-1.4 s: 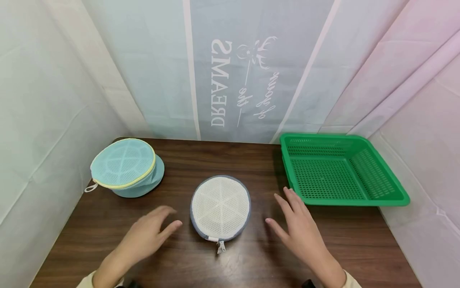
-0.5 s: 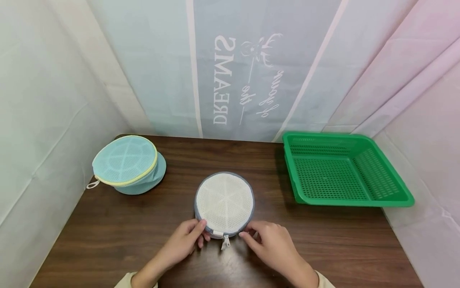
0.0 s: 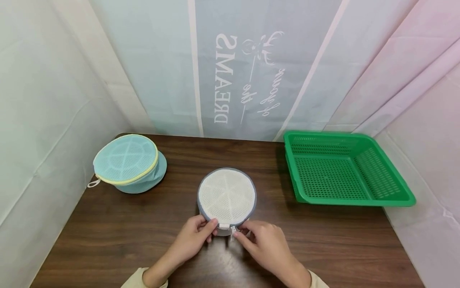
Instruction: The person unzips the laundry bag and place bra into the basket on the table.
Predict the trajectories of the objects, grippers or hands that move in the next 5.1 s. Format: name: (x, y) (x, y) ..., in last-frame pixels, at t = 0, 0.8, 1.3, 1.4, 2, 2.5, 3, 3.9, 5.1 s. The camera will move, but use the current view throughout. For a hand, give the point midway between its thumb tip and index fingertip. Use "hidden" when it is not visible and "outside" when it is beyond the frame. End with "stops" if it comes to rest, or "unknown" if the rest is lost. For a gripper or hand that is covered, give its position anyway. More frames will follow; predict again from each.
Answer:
right hand: (239, 236) (241, 237) (238, 240) (237, 240) (240, 240) (242, 239) (243, 239) (250, 238) (271, 219)

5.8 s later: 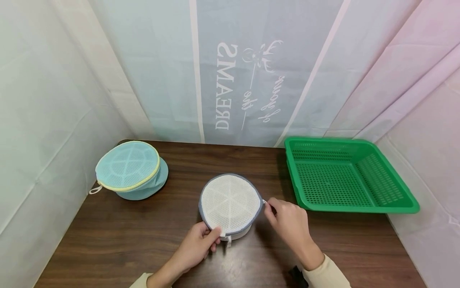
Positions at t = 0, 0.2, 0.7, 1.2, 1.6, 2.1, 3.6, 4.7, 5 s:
left hand: (224, 235) (223, 235) (219, 228) (215, 218) (217, 220) (219, 224) (229, 227) stops
right hand: (274, 211) (274, 211) (276, 215) (276, 222) (274, 226) (273, 228) (254, 237) (247, 239) (247, 238)

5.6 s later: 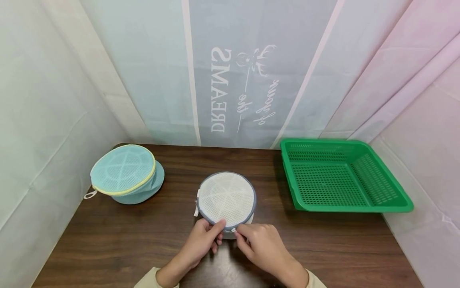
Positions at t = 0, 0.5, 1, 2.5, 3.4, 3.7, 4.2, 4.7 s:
right hand: (244, 242) (245, 241) (246, 240) (264, 229) (269, 221) (269, 216) (271, 209) (274, 212)

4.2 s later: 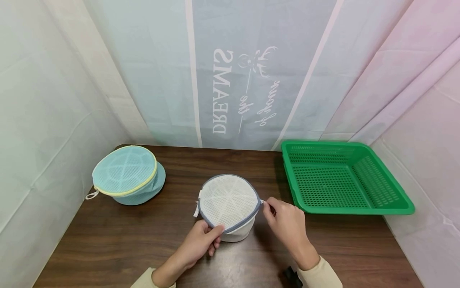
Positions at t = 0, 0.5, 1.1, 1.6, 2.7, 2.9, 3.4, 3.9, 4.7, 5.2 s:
left hand: (226, 235) (226, 230) (227, 227) (222, 225) (224, 226) (224, 225) (226, 227) (230, 231) stops
right hand: (272, 211) (275, 213) (275, 221) (272, 227) (261, 240) (259, 241) (252, 244) (247, 246) stops

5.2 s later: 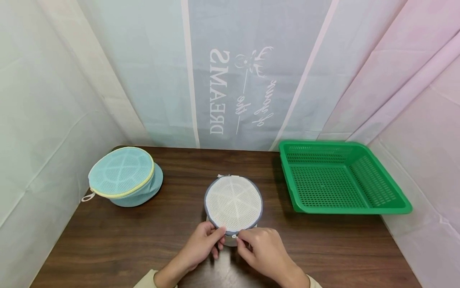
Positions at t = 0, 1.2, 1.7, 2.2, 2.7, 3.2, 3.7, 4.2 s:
left hand: (229, 235) (227, 236) (227, 236) (227, 237) (226, 238) (226, 234) (221, 226) (219, 228)
right hand: (246, 248) (258, 242) (271, 232) (276, 220) (277, 211) (278, 214) (276, 219) (273, 224)

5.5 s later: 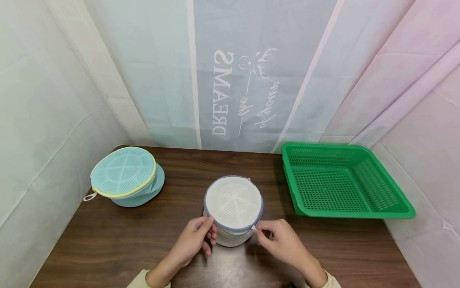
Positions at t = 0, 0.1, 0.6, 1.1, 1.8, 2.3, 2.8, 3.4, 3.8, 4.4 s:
left hand: (218, 227) (219, 228) (224, 234) (226, 232) (231, 239) stops
right hand: (262, 239) (261, 240) (257, 243) (251, 244) (249, 247) (249, 248) (251, 247) (253, 245) (257, 243) (262, 239)

